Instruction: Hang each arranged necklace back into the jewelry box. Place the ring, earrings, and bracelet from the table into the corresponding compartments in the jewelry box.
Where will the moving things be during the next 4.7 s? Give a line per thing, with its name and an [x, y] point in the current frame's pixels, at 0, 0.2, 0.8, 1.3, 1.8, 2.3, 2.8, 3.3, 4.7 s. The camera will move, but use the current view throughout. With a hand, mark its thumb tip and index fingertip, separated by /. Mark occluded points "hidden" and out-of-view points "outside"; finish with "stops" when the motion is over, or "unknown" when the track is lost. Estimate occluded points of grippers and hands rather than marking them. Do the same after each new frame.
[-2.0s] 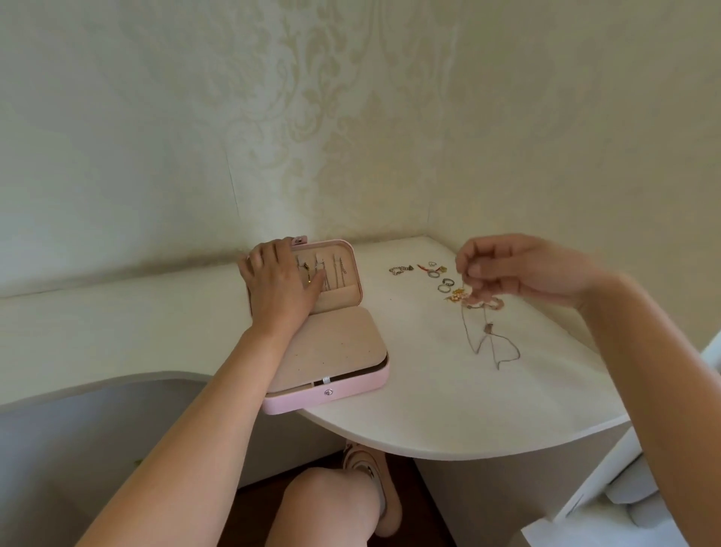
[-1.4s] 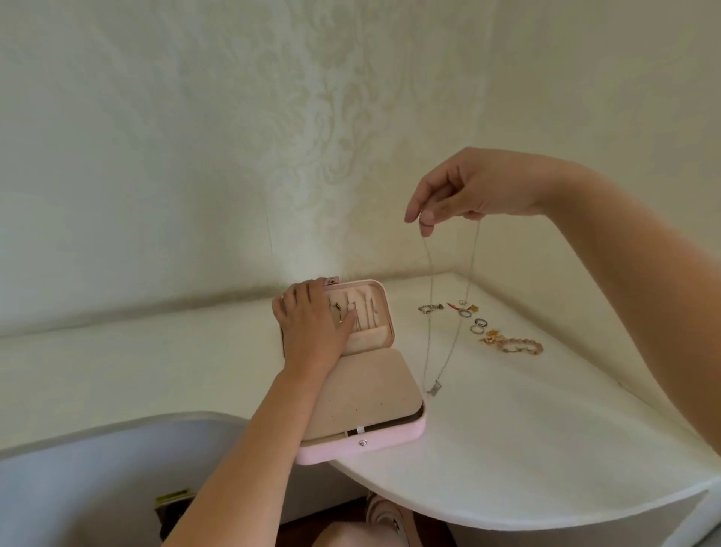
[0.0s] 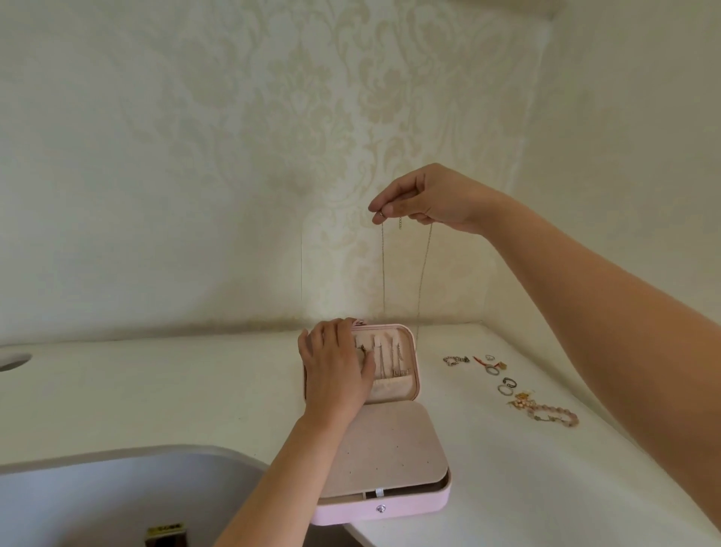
thin chain pendant necklace: [402, 300] [399, 304] [398, 340] [393, 351] [398, 357] stops
left hand: [365, 351]/[348, 328] [361, 356]/[348, 328] [368, 349]/[349, 329] [374, 350]/[349, 329] [380, 351]/[354, 325] [384, 354]/[353, 324] [383, 354]/[353, 324] [360, 352]/[350, 326] [310, 344]/[331, 357]
right hand: [386, 212]/[374, 209] [382, 218]/[371, 217] [395, 296]/[383, 292] [398, 313]/[377, 318] [394, 334]/[395, 333] [393, 338]/[389, 334] [387, 321]/[386, 320] [390, 339]/[383, 324] [421, 466]/[411, 432]

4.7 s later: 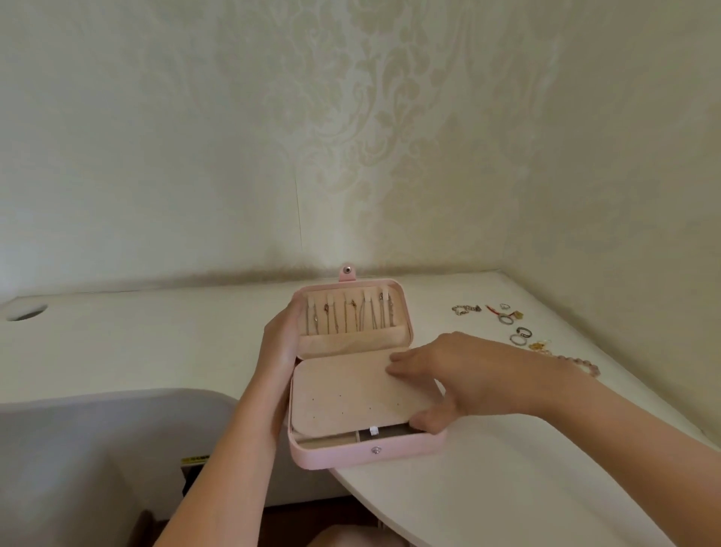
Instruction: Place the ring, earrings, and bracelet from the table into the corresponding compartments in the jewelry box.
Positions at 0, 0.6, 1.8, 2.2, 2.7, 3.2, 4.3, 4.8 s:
pink jewelry box: [360, 383] [369, 387] [410, 367] [433, 367] stops
thin silver band ring: [518, 339] hidden hidden hidden [452, 310] [445, 322] hidden hidden
left hand: [302, 292]/[325, 306] [326, 293]/[329, 313] [356, 300]/[349, 292] [386, 289]/[397, 287] [441, 321]/[444, 319] [440, 324]/[444, 320] [404, 359]/[399, 369] [408, 373]/[397, 373]
right hand: [409, 417]/[404, 382] [412, 317]/[418, 313] [506, 345]/[518, 341] [509, 312]/[521, 329] [454, 309]/[446, 322] [434, 330]/[444, 329] [446, 345]/[445, 347] [448, 347]/[443, 346]

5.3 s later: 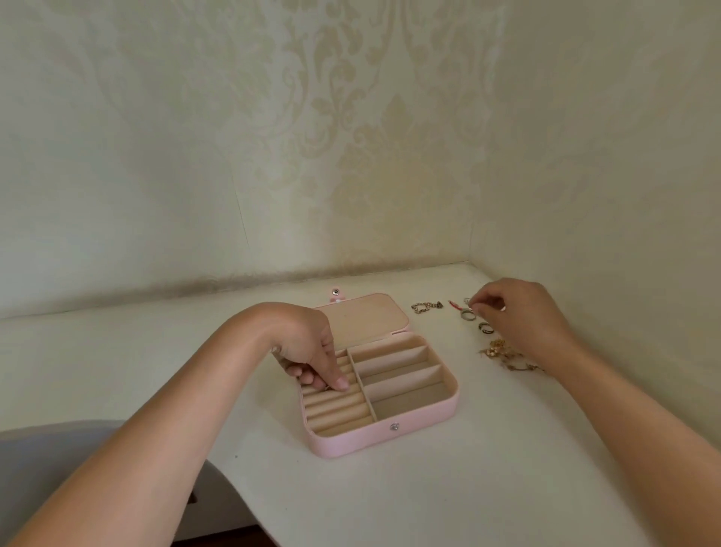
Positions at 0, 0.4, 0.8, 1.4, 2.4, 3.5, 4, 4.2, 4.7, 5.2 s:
silver ring with gemstone: [467, 316] [465, 318] [427, 328] [347, 349] [333, 369] stops
dark open band ring: [487, 328] [487, 328] [487, 328] [487, 328] [487, 328] [395, 333] [357, 370] [338, 394] stops
left hand: [351, 390]/[333, 383] [360, 364]/[337, 364] [379, 318]/[384, 326] [346, 342]/[350, 333] [339, 367]/[342, 371] [352, 328]/[360, 312] [356, 376]/[353, 371] [343, 394]/[337, 391] [340, 387]/[334, 386] [341, 394]/[330, 392]
right hand: [474, 303]/[468, 306] [465, 320]/[464, 319] [426, 303]/[431, 308] [370, 346]/[375, 345] [482, 311]/[478, 310] [401, 331]/[400, 342] [359, 365]/[360, 368] [372, 362]/[372, 368] [374, 369]/[375, 378] [375, 370]/[376, 379]

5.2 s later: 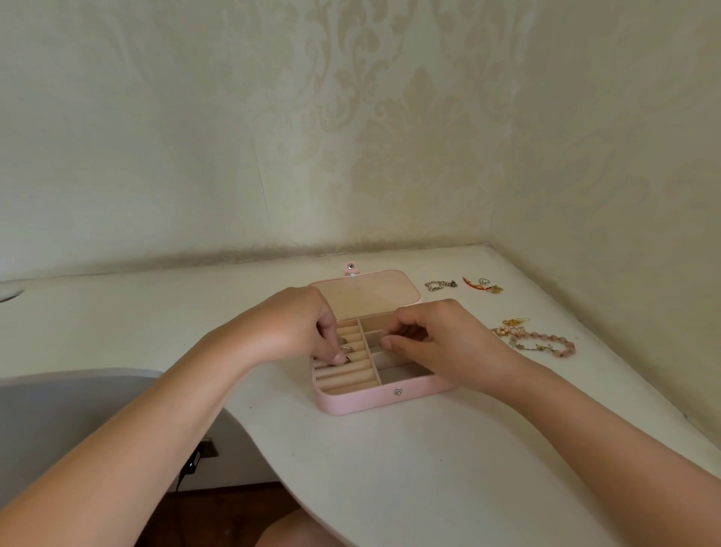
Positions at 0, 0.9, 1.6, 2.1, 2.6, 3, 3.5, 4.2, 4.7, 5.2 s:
small delicate silver ring: [484, 281] [484, 281] [482, 281] [480, 282] [400, 281] [330, 367] [338, 372] [342, 371] stops
left hand: [348, 359]/[338, 356] [369, 343]/[339, 296] [358, 343]/[337, 292] [330, 300]/[349, 305] [335, 318]/[339, 298] [314, 322]/[330, 302] [320, 325]/[330, 302] [321, 328]/[335, 304] [335, 315]/[346, 297] [400, 275]/[412, 278]
right hand: [382, 339]/[382, 347] [396, 324]/[394, 331] [480, 272]/[476, 272] [481, 281]/[479, 271] [406, 280]/[392, 279] [336, 361]/[326, 364] [343, 369]/[332, 372] [347, 374]/[327, 371] [480, 289]/[467, 273] [462, 297]/[450, 297]

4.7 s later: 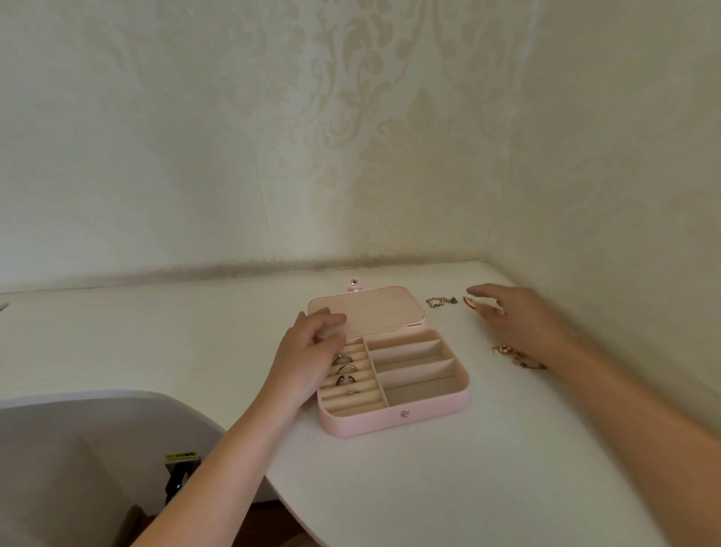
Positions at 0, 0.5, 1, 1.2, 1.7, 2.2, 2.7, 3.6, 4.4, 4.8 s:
silver beaded bracelet: [442, 301] [447, 308] [460, 325] [439, 325] [412, 329] [424, 348] stops
red and gold bracelet: [472, 305] hidden hidden hidden hidden hidden [486, 310] [392, 350] [387, 354] [418, 358]
left hand: [340, 333]/[351, 315] [404, 293]/[416, 296] [423, 315]/[428, 299] [449, 298]/[446, 304] [400, 330]/[396, 337] [398, 327]/[381, 336] [395, 307]/[388, 314] [383, 307]/[390, 315] [390, 300]/[390, 312] [392, 300]/[393, 311]
right hand: [482, 306]/[468, 290] [465, 314]/[452, 314] [464, 315]/[465, 301] [438, 306]/[454, 292] [430, 322]/[444, 313] [456, 306]/[459, 303] [500, 310]/[492, 314] [385, 327]/[379, 312] [392, 338]/[392, 326] [425, 357]/[420, 343]

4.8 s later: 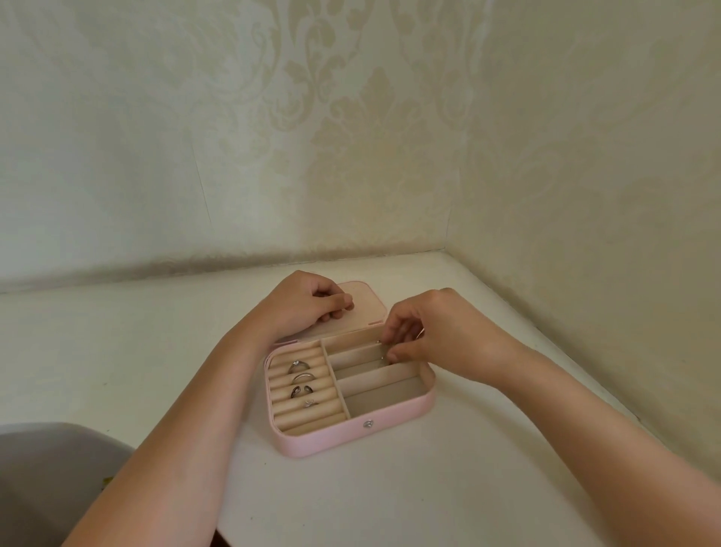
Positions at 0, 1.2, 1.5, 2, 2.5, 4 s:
pink bead bracelet: hidden [390, 354] [372, 392] [388, 411] stops
gold dangling earring: [469, 335] [469, 335] [469, 335] [469, 335] [461, 337] [437, 300]
left hand: [351, 297]/[353, 308] [362, 304]/[361, 305] [362, 304]/[359, 305] [325, 286]/[328, 290] [302, 290]/[291, 306] [327, 262]/[328, 272]
right hand: [388, 358]/[382, 344] [395, 331]/[390, 325] [377, 380]/[375, 379] [486, 331]/[484, 327] [454, 345]/[449, 339] [407, 307]/[429, 302]

